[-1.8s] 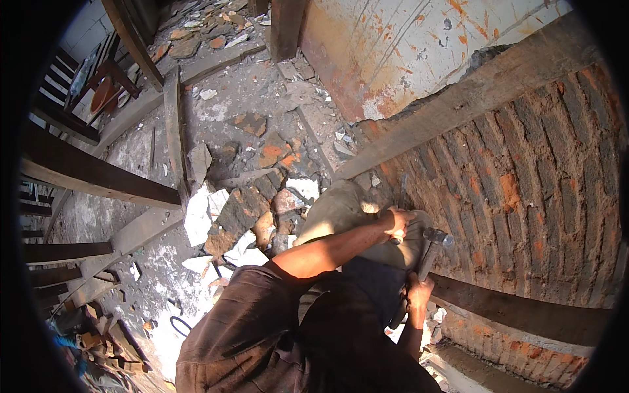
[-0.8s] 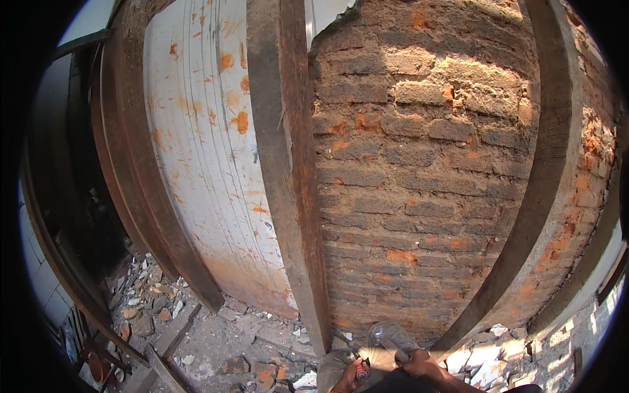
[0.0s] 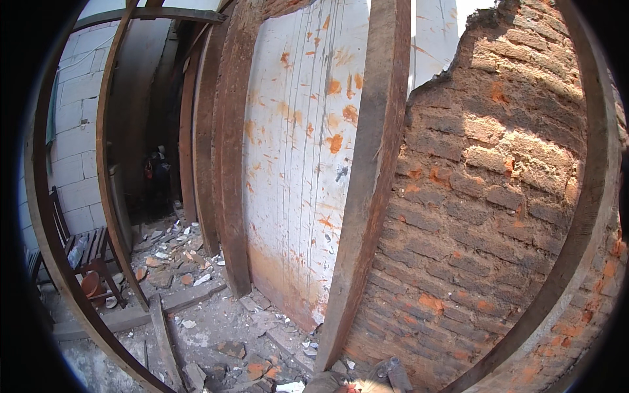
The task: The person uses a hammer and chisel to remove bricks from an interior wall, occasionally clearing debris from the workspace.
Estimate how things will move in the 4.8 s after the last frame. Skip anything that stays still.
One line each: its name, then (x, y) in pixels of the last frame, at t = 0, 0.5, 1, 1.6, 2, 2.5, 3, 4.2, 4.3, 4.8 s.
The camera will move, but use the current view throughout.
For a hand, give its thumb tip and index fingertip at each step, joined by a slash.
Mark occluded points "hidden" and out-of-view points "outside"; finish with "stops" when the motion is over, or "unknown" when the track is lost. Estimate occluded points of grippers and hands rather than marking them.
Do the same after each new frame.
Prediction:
chisel with red grip: (350, 387) (348, 392) (377, 331) (381, 277) (396, 263) (408, 246) (423, 224) (426, 218) stops
wooden-handled sledge hammer: (399, 379) (400, 387) (387, 385) (386, 384) (386, 383) (401, 380) (513, 314) (546, 313) (495, 294) (556, 312)
left hand: (357, 383)/(360, 387) (354, 387)/(353, 389) (381, 324)/(383, 328) (380, 258)/(385, 265) (398, 246)/(401, 252) (406, 227)/(412, 235) (412, 210)/(423, 217) (415, 206)/(420, 217) stops
right hand: (388, 392)/outside outside outside outside outside (392, 390)/outside (477, 299)/(473, 310) (560, 290)/(545, 309) (468, 298)/(465, 307) (577, 295)/(563, 310)

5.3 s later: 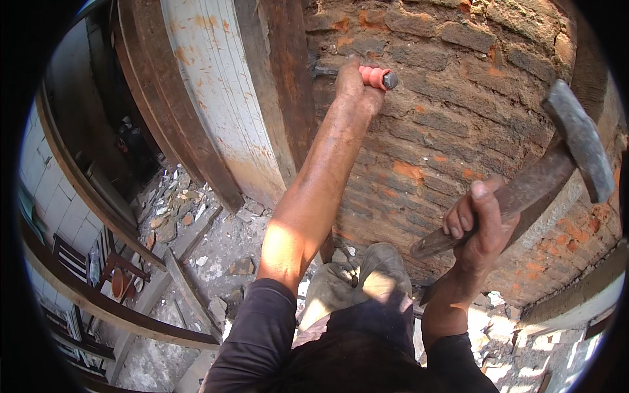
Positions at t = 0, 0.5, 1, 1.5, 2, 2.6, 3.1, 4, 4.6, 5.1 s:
chisel with red grip: (363, 74) (360, 78) (365, 77) (376, 72) (369, 71) (367, 70) (365, 73) stops
wooden-handled sledge hammer: (526, 189) (434, 172) (420, 158) (541, 198) (566, 202) (563, 204) (496, 165) (528, 187) (573, 184) (560, 190)
right hand: (483, 183)/(479, 203) (405, 191)/(411, 204) (405, 169)/(410, 181) (533, 170)/(517, 188) (570, 176)/(555, 199) (584, 178)/(565, 201) (460, 163)/(459, 173) (539, 161)/(517, 174) (578, 162)/(561, 186) (533, 163)/(527, 189)

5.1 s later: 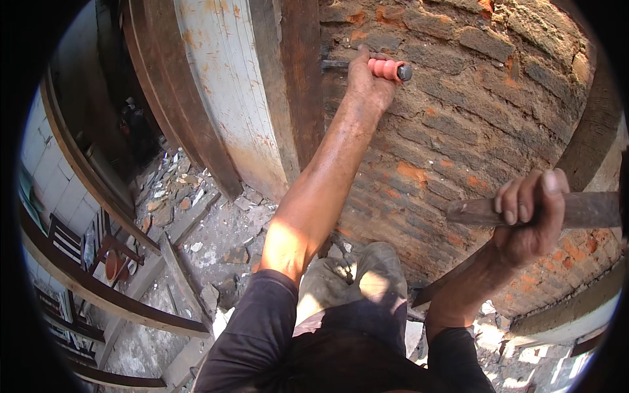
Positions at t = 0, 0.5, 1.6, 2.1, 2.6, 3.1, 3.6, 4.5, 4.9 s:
chisel with red grip: (371, 67) (356, 61) (363, 69) (368, 61) (374, 65) (365, 65) (368, 117) (362, 242) (362, 242)
wooden-handled sledge hammer: (565, 210) (445, 176) (416, 171) (425, 145) (566, 206) (578, 211) (407, 144) (423, 307) (407, 342)
left hand: (355, 51)/(366, 63) (347, 45)/(361, 50) (354, 46)/(363, 61) (355, 48)/(364, 64) (359, 51)/(368, 68) (354, 51)/(363, 66) (332, 74)/(349, 81) (361, 224)/(358, 216) (376, 268)/(376, 255)
right hand: (541, 180)/(532, 205) (422, 186)/(427, 197) (393, 165)/(401, 172) (428, 155)/(428, 169) (572, 184)/(557, 199) (592, 188)/(576, 214) (376, 160)/(381, 167) (412, 317)/(415, 325) (395, 343)/(404, 345)

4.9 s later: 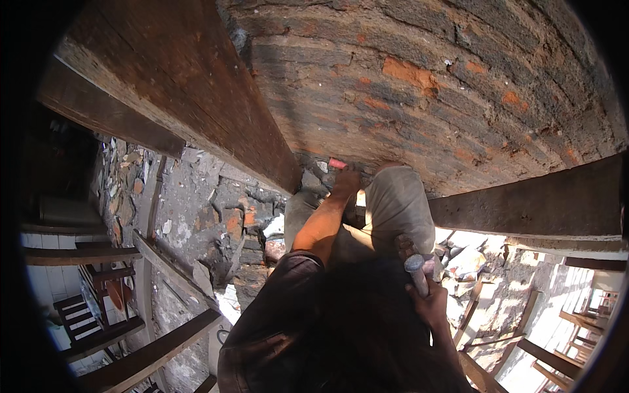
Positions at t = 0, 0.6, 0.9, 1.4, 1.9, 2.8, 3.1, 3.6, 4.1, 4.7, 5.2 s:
chisel with red grip: (343, 166) (335, 171) (349, 178) (383, 165) (308, 104) (304, 33) (285, 41) (270, 28) (291, 32) (308, 47) (305, 29)
wooden-handled sledge hammer: (421, 282) (418, 283) (419, 263) (417, 243) (417, 249) (519, 209) (531, 227) (438, 180) (380, 180) (402, 171) (407, 146)
left hand: (361, 183)/(357, 167) (355, 184)/(352, 173) (352, 184)/(342, 175) (343, 162)/(344, 157) (292, 70)/(307, 76) (290, 5)/(300, 21) (279, 10)/(286, 26) outside/(268, 11) outside/(288, 10) (291, 5)/(302, 20) outside/(292, 16)
right hand: (409, 286)/(418, 285) (407, 285)/(416, 285) (409, 274)/(417, 274) (411, 261)/(418, 263) (409, 265)/(416, 265) (471, 183)/(464, 194) (487, 221)/(481, 232) (406, 196)/(415, 205) (357, 192)/(368, 197) (374, 177)/(383, 185) (402, 146)/(402, 158)

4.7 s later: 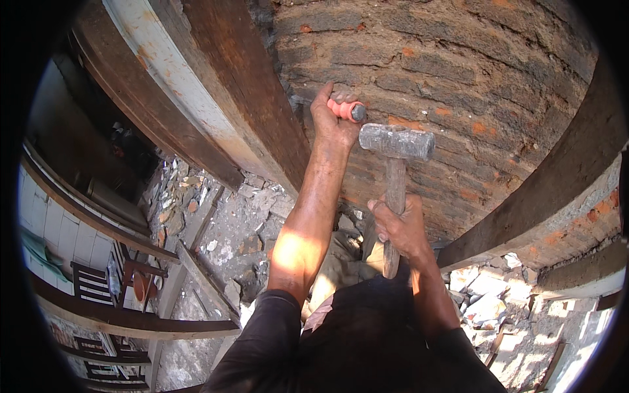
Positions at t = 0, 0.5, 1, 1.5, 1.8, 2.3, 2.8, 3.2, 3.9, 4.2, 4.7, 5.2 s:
chisel with red grip: (334, 107) (334, 95) (332, 94) (330, 93) (330, 99) (336, 92) (338, 115) (348, 153) (339, 130) (337, 128) (337, 115) (336, 105)
wooden-handled sledge hammer: (395, 189) (391, 167) (540, 215) (569, 210) (399, 187) (390, 163) (572, 236) (470, 238) (490, 226) (383, 211) (515, 224) (489, 205)
left hand: (327, 78)/(333, 89) (323, 73)/(327, 86) (329, 70)/(334, 80) (325, 73)/(328, 82) (324, 69)/(326, 80) (328, 72)/(334, 78) (341, 92)/(340, 103) (353, 131)/(348, 145) (339, 108)/(336, 123) (336, 107)/(334, 120) (340, 94)/(338, 110) (336, 85)/(336, 96)
right hand: (374, 192)/(381, 199) (388, 166)/(389, 176) (549, 190)/(527, 214) (582, 180)/(558, 211) (372, 188)/(380, 195) (380, 165)/(386, 177) (608, 238)/(589, 253) (442, 235)/(444, 246) (463, 206)/(456, 219) (365, 216)/(373, 225) (495, 201)/(488, 214) (444, 193)/(448, 203)

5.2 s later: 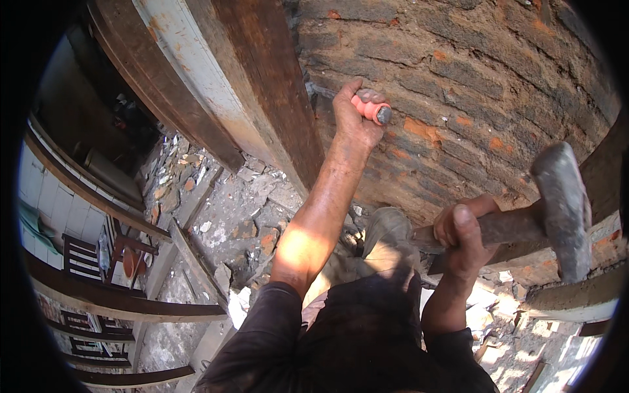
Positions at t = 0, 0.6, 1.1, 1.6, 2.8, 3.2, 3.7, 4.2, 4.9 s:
chisel with red grip: (356, 101) (353, 93) (363, 78) (344, 25) (351, 15) (359, 9) (366, 10) (354, 11) (358, 12)
wooden-handled sledge hammer: (501, 228) (510, 237) (489, 207) (552, 259) (518, 166) (432, 116) (586, 207) (615, 215) (618, 226)
left hand: (358, 81)/(357, 92) (354, 69)/(351, 81) (367, 53)/(364, 67) outside/(346, 10) outside/(346, 6) outside/(356, 2) outside outside/(353, 2) outside/(352, 7)
right hand: (460, 210)/(461, 220) (492, 204)/(479, 213) (444, 198)/(448, 216) (534, 234)/(519, 246) (472, 162)/(474, 186) (407, 127)/(416, 138) (600, 180)/(581, 195) unknown

